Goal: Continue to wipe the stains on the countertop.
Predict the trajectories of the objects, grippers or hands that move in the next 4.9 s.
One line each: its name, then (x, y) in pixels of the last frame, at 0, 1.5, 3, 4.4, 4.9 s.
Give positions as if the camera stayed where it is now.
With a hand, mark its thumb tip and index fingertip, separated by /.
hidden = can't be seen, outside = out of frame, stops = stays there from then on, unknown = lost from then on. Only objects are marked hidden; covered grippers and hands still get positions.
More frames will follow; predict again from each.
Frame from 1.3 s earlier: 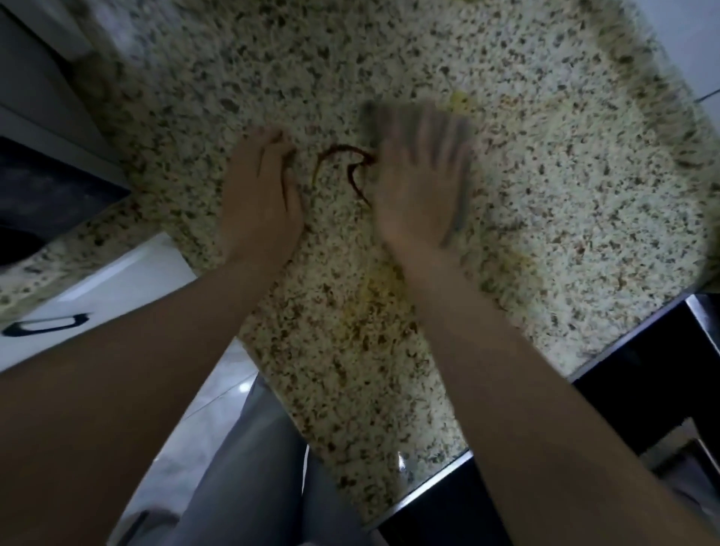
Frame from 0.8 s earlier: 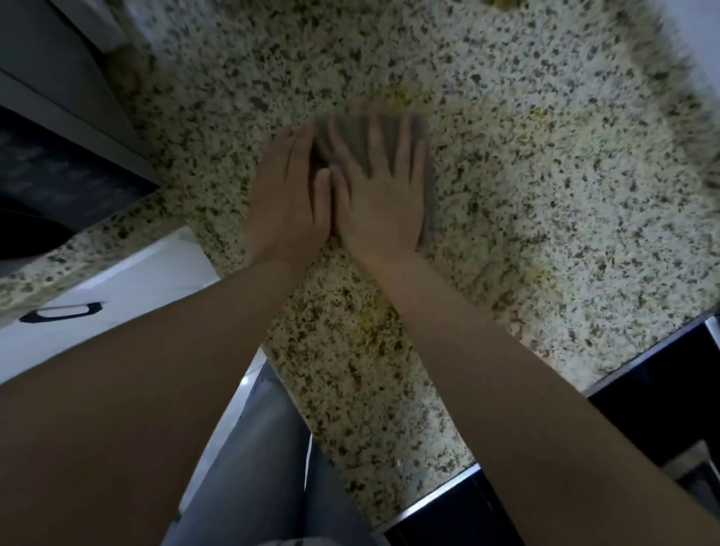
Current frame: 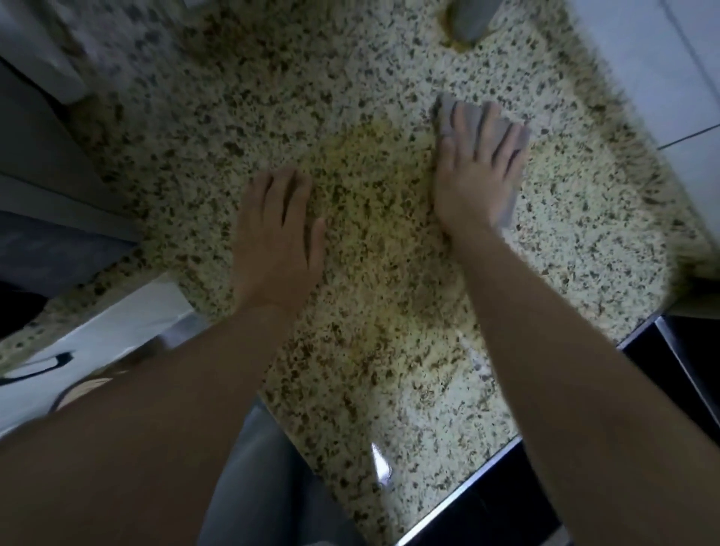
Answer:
gray cleaning cloth: (481, 158) (550, 133) (339, 107) (287, 233) (402, 305)
left hand: (316, 213)/(296, 175) (315, 221)/(300, 177) (307, 215)/(299, 181) (214, 274)/(202, 237) (319, 297)/(319, 248)
right hand: (449, 137)/(467, 94) (520, 106)/(549, 78) (299, 115)/(291, 71) (249, 240)/(250, 193) (371, 304)/(366, 266)

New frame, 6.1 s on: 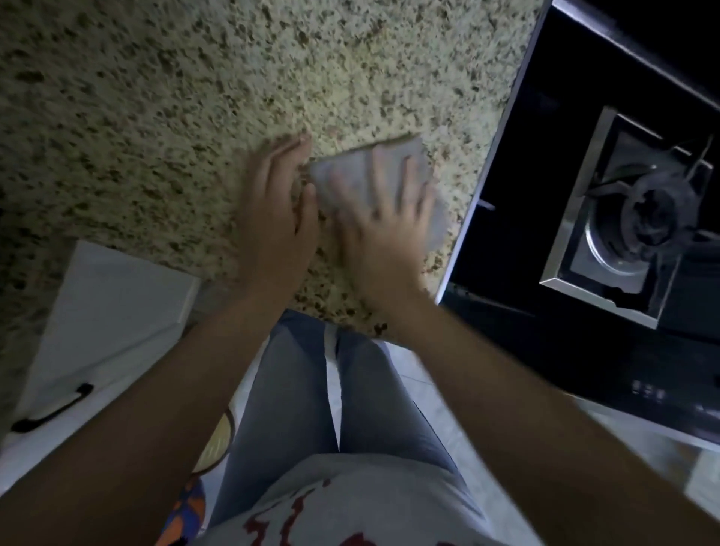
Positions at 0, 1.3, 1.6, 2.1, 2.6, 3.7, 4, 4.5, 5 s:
gray cleaning cloth: (377, 200) (315, 245) (364, 289) (365, 268) (410, 164) (274, 108) (310, 24) (225, 221) (97, 231)
left hand: (301, 179)/(304, 144) (268, 304)/(252, 277) (273, 289)/(264, 263) (298, 234)/(301, 206) (351, 174)/(364, 141) (265, 181)/(249, 126) (238, 218)/(224, 147) (176, 249)/(197, 246) (9, 282)/(13, 230)
right hand: (334, 209)/(341, 165) (278, 286)/(252, 256) (342, 326)/(314, 308) (335, 314)/(310, 286) (377, 201)/(351, 177) (255, 144)/(224, 113) (275, 39)/outside (217, 184)/(184, 192) outside

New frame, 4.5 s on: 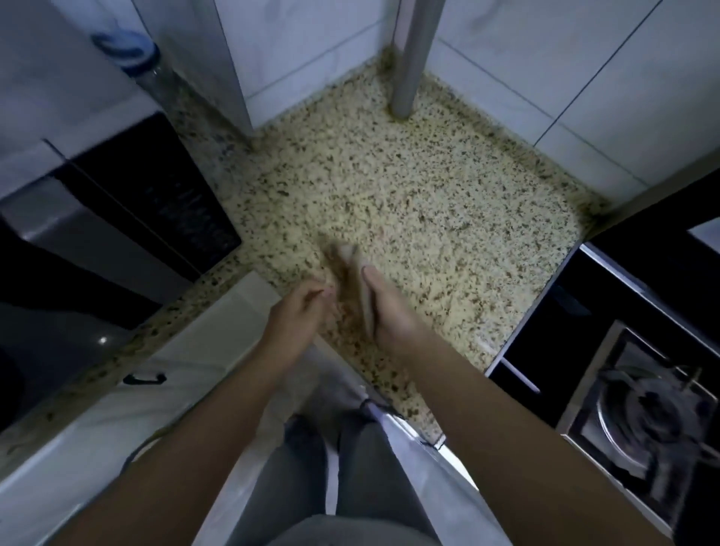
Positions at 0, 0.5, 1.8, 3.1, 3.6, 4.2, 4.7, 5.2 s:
gray cleaning cloth: (353, 288) (373, 257) (380, 251) (443, 238) (496, 254) (385, 323) (391, 295) (402, 296)
left hand: (324, 292)/(334, 295) (346, 261)/(354, 248) (394, 212)/(385, 224) (337, 249)/(336, 151) (399, 315)/(384, 240) (437, 261)/(437, 271) (385, 237)/(406, 226) (387, 233)/(363, 182)
right hand: (362, 268)/(339, 267) (431, 213)/(359, 213) (426, 191)/(382, 187) (606, 209)/(555, 199) (620, 86)/(533, 145) (548, 272)/(444, 307) (482, 298)/(532, 229) (478, 287)/(512, 236)

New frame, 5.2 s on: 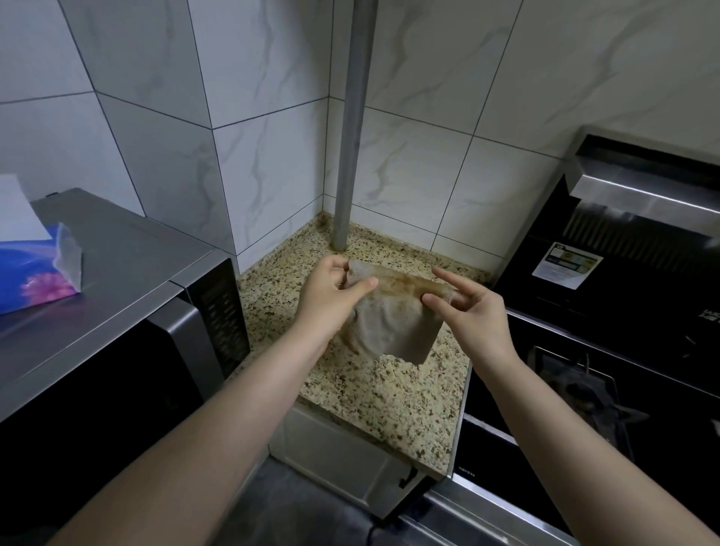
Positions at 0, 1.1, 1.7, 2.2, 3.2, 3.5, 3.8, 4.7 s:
gray cleaning cloth: (391, 313) (416, 292) (428, 388) (419, 400) (414, 279) (454, 299) (406, 281) (452, 285)
left hand: (377, 279)/(357, 262) (397, 256)/(388, 254) (397, 342)/(396, 336) (366, 363)/(368, 352) (402, 320)/(394, 306) stops
right hand: (426, 296)/(431, 269) (458, 259)/(463, 264) (461, 361)/(466, 348) (407, 387)/(409, 363) (405, 272)/(399, 260) (446, 290)/(445, 277) (399, 272)/(394, 261) (436, 281)/(432, 269)

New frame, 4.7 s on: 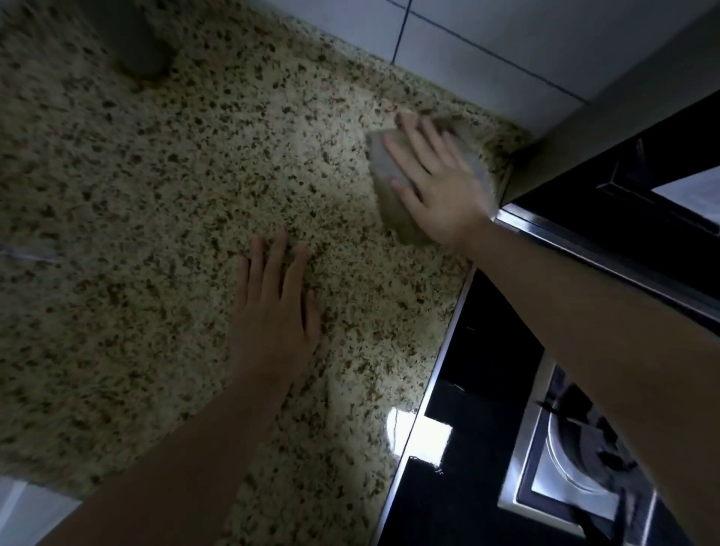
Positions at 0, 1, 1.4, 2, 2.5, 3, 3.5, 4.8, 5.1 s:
gray cleaning cloth: (430, 182) (315, 307) (367, 296) (319, 454) (317, 497) (370, 425) (259, 416) (80, 451) (165, 500)
left hand: (305, 287)/(292, 246) (191, 326)/(197, 281) (149, 397)/(163, 354) (138, 505)/(168, 457) (128, 527)/(157, 477) (114, 526)/(124, 476) (71, 512)/(87, 473) outside/(7, 494) outside/(24, 484)
right hand: (393, 175)/(389, 130) (271, 291)/(289, 238) (312, 278)/(347, 226) (273, 441)/(313, 387) (271, 480)/(316, 429) (332, 403)/(364, 360) (208, 406)/(212, 347) (13, 488)/outside (116, 519)/(90, 474)

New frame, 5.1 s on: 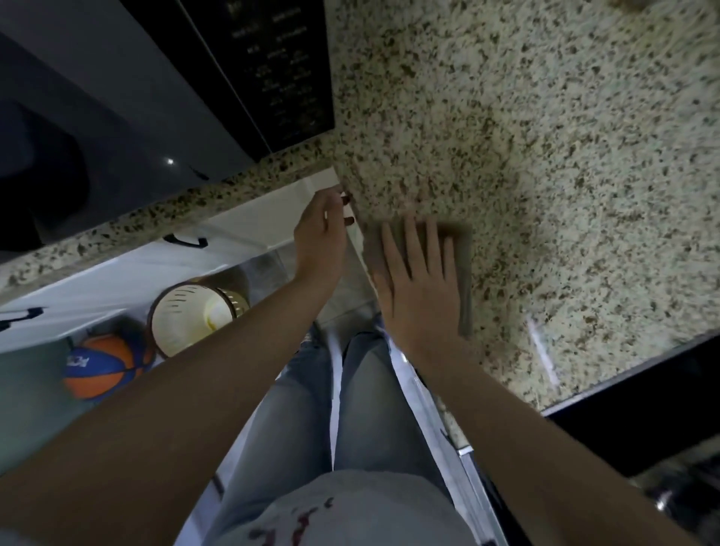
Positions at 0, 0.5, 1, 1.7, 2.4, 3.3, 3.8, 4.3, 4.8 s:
gray cleaning cloth: (419, 279) (399, 253) (404, 265) (439, 308) (411, 136) (432, 64) (463, 119) (455, 125) (508, 64)
left hand: (332, 197)/(346, 192) (326, 207)/(345, 203) (343, 231)/(358, 226) (355, 207)/(368, 201) (379, 135)/(363, 109) (389, 123)/(388, 93) (384, 129)/(391, 99) (389, 124)/(387, 97) (392, 121)/(386, 95)
right hand: (379, 263)/(392, 222) (375, 241)/(381, 200) (373, 253)/(393, 213) (407, 279)/(428, 242) (367, 130)/(375, 85) (396, 44)/(408, 5) (426, 103)/(443, 62) (416, 114)/(425, 73) (471, 40)/(501, 1)

